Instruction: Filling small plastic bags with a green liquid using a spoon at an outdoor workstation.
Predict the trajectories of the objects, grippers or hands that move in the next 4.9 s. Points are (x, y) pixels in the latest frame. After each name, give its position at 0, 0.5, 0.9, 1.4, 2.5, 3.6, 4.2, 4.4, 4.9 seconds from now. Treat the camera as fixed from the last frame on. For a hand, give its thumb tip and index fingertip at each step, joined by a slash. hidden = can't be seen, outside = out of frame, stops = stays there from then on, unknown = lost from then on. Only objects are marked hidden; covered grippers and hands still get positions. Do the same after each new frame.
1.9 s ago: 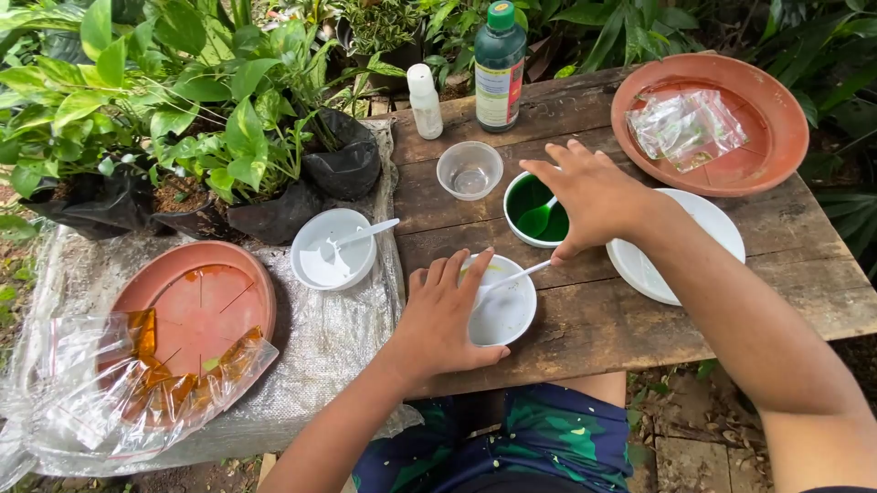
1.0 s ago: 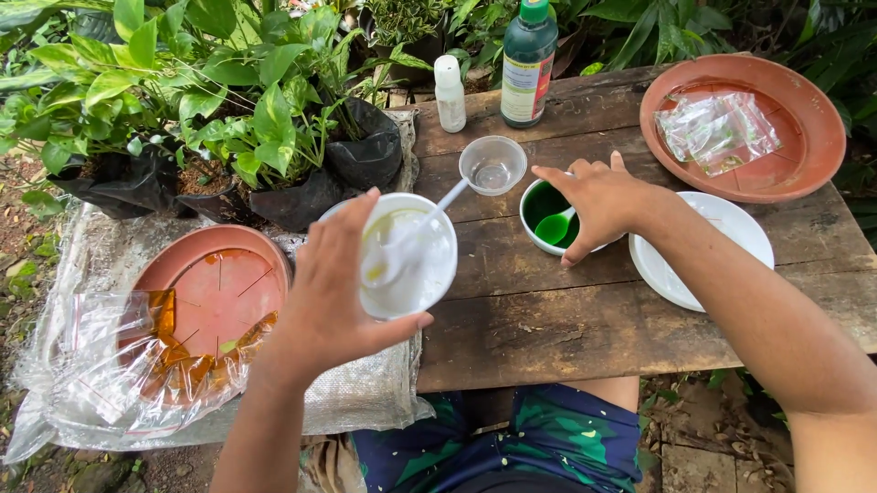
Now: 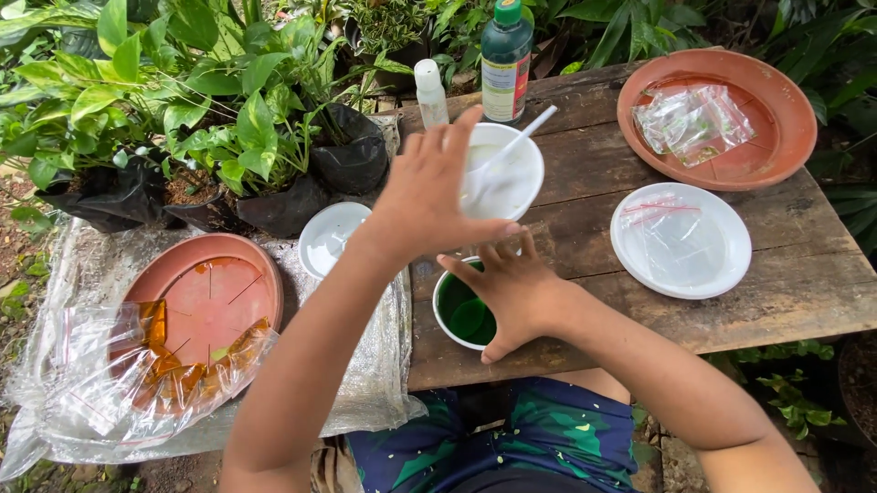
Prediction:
white bowl with yellow residue: (493, 174) (560, 205) (561, 217) (544, 225) stops
white plastic spoon with yellow stain: (500, 156) (571, 186) (573, 193) (548, 200) stops
small clear zip bag: (704, 126) (704, 126) (704, 126) (705, 126) (505, 193) (466, 241) (473, 163) (474, 169) (474, 171)
left hand: (512, 234)/(479, 111) (582, 242)/(548, 159) (582, 265)/(553, 171) (552, 272)/(509, 160) (487, 250)/(466, 201) (476, 209)/(470, 229) (520, 222)/(466, 129) (511, 192)/(469, 135) (510, 184)/(467, 138)
right hand: (488, 364)/(444, 258) (474, 376)/(460, 292) (487, 401)/(496, 310) (727, 116)/(774, 90) (524, 199)/(501, 136) (501, 205)/(493, 204) (490, 159)/(507, 152) (493, 164)/(502, 155) (490, 141)/(516, 138)

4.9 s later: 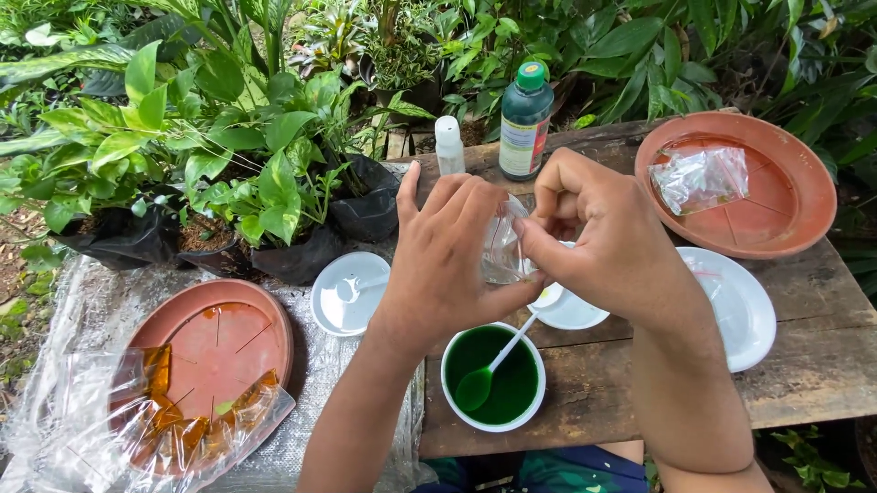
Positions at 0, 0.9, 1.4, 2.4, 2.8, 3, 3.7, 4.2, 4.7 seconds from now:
white plastic spoon with green stain: (495, 364) (495, 363) (493, 347) (497, 323) (515, 315) (530, 305) (493, 310) (476, 337) (479, 324)
small clear zip bag: (504, 245) (451, 309) (445, 319) (447, 326) (452, 328) (454, 330) (464, 333) stops
left hand: (545, 268)/(502, 220) (481, 342)/(459, 294) (477, 358)/(453, 298) (479, 362)/(452, 306) (480, 369)/(450, 312) (485, 370)/(450, 314) (496, 359)/(458, 308) (502, 351)/(469, 313) (502, 357)/(471, 309)
right hand: (525, 223)/(554, 226) (527, 334)/(522, 326) (523, 324)/(520, 324) (522, 284)/(514, 295) (549, 266)/(540, 280) (568, 256)/(556, 267) (530, 288)/(520, 295) (487, 346)/(476, 342) (500, 346)/(484, 337)

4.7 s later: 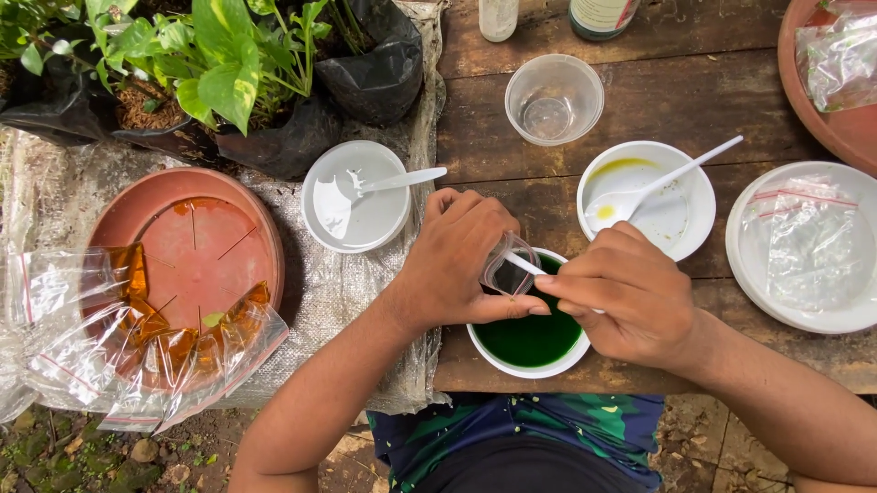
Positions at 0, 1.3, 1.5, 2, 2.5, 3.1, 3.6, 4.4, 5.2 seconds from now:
white plastic spoon with green stain: (528, 267) (562, 257) (557, 252) (558, 266) (574, 266) (604, 243) (549, 253) (521, 271) (584, 254)
small clear zip bag: (508, 266) (475, 254) (475, 254) (478, 256) (481, 262) (493, 264) (496, 267) (495, 261) (476, 248)
left hand: (551, 306)/(514, 239) (514, 292)/(478, 232) (518, 295)/(479, 234) (519, 297)/(481, 238) (527, 311)/(484, 237) (533, 315)/(500, 241) (539, 312)/(502, 234) (538, 300)/(507, 233) (516, 284)/(483, 229)
right hand: (556, 302)/(534, 286) (622, 191)/(593, 209) (621, 191)/(590, 207) (606, 204)/(577, 221) (623, 196)/(593, 214) (716, 174)/(670, 184) (656, 214)/(612, 222) (592, 314)/(545, 293) (650, 164)/(632, 192)

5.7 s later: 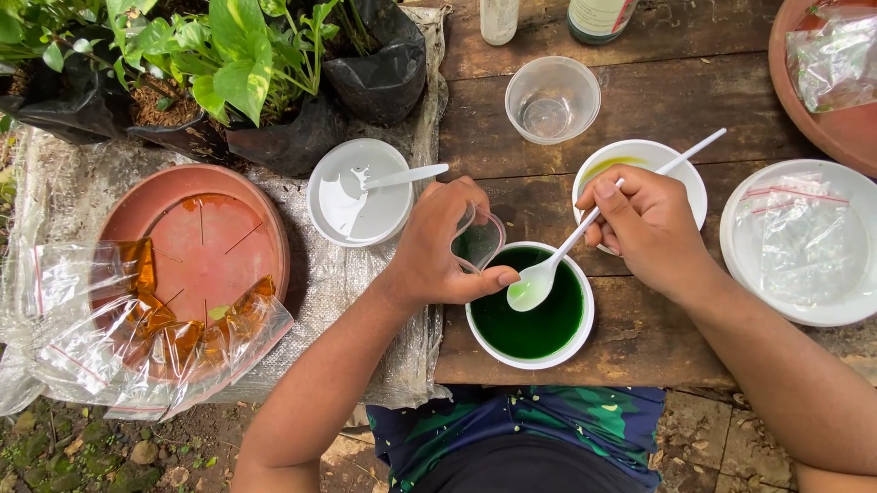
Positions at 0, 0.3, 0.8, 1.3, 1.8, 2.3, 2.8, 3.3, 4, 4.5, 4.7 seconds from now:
white bowl with yellow residue: (639, 192) (639, 192) (639, 192) (660, 170) stops
white plastic spoon with green stain: (559, 253) (547, 257) (551, 258) (553, 257) (551, 257) (566, 255) (597, 235) (548, 247) (543, 263) stops
white plastic spoon with yellow stain: (678, 160) (678, 160) (678, 160) (668, 159) (661, 160) stops
small clear zip bag: (477, 240) (477, 241) (477, 241) (478, 242) (475, 251) (490, 262) (497, 265) stops
left hand: (520, 274)/(483, 219) (522, 276)/(485, 220) (522, 274)/(486, 220) (522, 275)/(485, 220) (514, 294)/(480, 239) (529, 319)/(496, 240) (533, 312)/(497, 251) (536, 313)/(504, 247) (535, 305)/(517, 237) stops
right hand: (598, 182)/(582, 208) (589, 197)/(572, 223) (589, 202)/(570, 227) (595, 198)/(573, 224) (596, 191)/(572, 218) (614, 178)/(592, 208) (689, 150)/(667, 179) (626, 223)/(598, 229) (619, 313)/(600, 290) (611, 311)/(597, 283) (614, 307)/(598, 282)

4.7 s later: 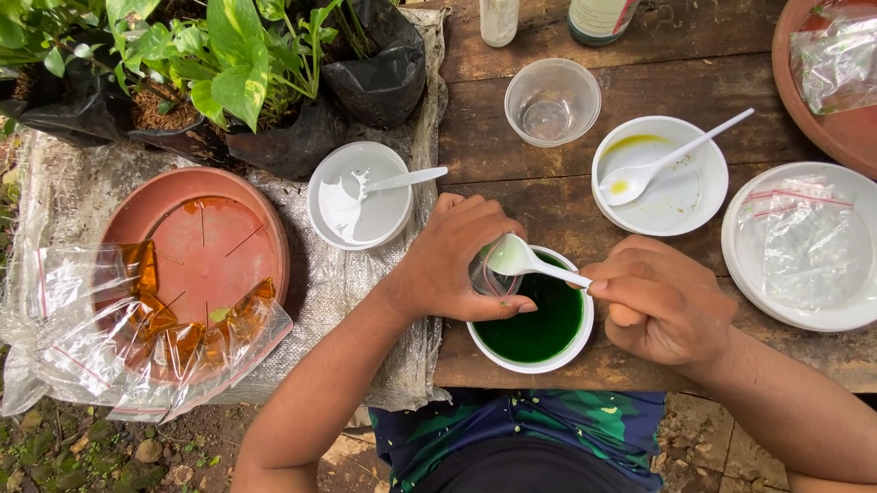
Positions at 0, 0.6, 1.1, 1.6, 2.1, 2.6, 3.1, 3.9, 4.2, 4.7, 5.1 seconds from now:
white plastic spoon with green stain: (543, 267) (553, 247) (545, 250) (561, 242) (567, 256) (546, 244) (547, 250) (553, 254) (587, 243) (586, 230) (544, 250)
small clear zip bag: (496, 270) (496, 268) (494, 267) (493, 266) (485, 250) (485, 253) (486, 252) (490, 257) (495, 264) stops
left hand: (533, 315)/(519, 245) (527, 317)/(495, 244) (530, 313)/(497, 243) (528, 312)/(491, 243) (512, 286)/(485, 234) (518, 289)/(488, 234) (519, 291)/(489, 236) (522, 302)/(487, 238) (526, 309)/(490, 242) (533, 309)/(502, 245) (530, 307)/(505, 240)
right hand: (613, 311)/(597, 286) (648, 233)/(621, 230) (621, 239)/(595, 234) (666, 217)/(627, 223) (622, 184)/(597, 210) (609, 184)/(584, 206) (597, 191)/(572, 214) (604, 185)/(580, 211) (660, 157)/(636, 188) (693, 172)/(663, 190) (613, 244)/(597, 237)

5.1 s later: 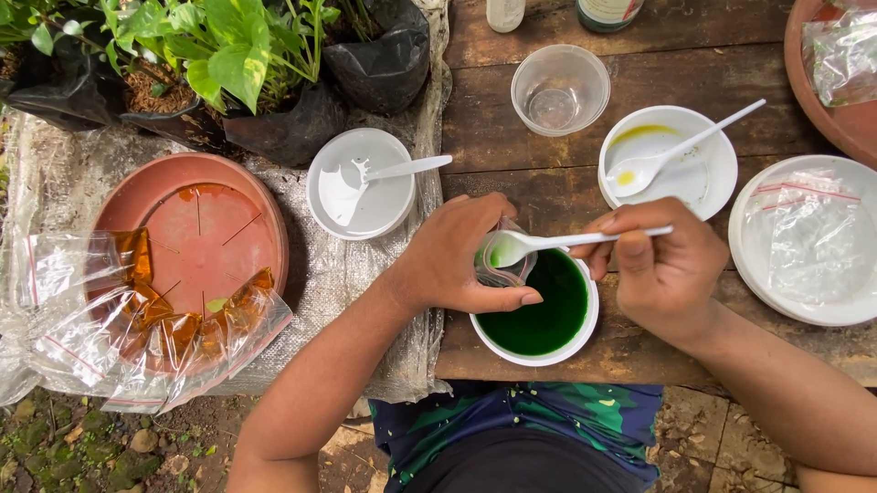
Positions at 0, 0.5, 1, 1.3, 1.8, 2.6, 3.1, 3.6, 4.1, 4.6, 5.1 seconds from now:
white plastic spoon with green stain: (551, 242) (549, 241) (610, 237) (568, 264) (555, 254) (551, 244) (556, 243) (568, 244) (618, 234) (587, 226) (548, 253)
left hand: (535, 300)/(509, 232) (533, 292)/(504, 233) (524, 283)/(494, 230) (527, 284)/(498, 227) (528, 283)/(497, 228) (529, 284)/(498, 229) (528, 286)/(496, 228) (530, 291)/(497, 229) (537, 298)/(500, 234) stops
right hand: (623, 237)/(605, 230) (639, 241)/(609, 233) (691, 142)/(663, 176) (599, 182)/(580, 216) (597, 182)/(572, 212) (602, 181)/(573, 207) (611, 174)/(581, 202) (626, 168)/(599, 197) (708, 142)/(676, 176) (702, 166)/(663, 184) (622, 263)/(594, 248)

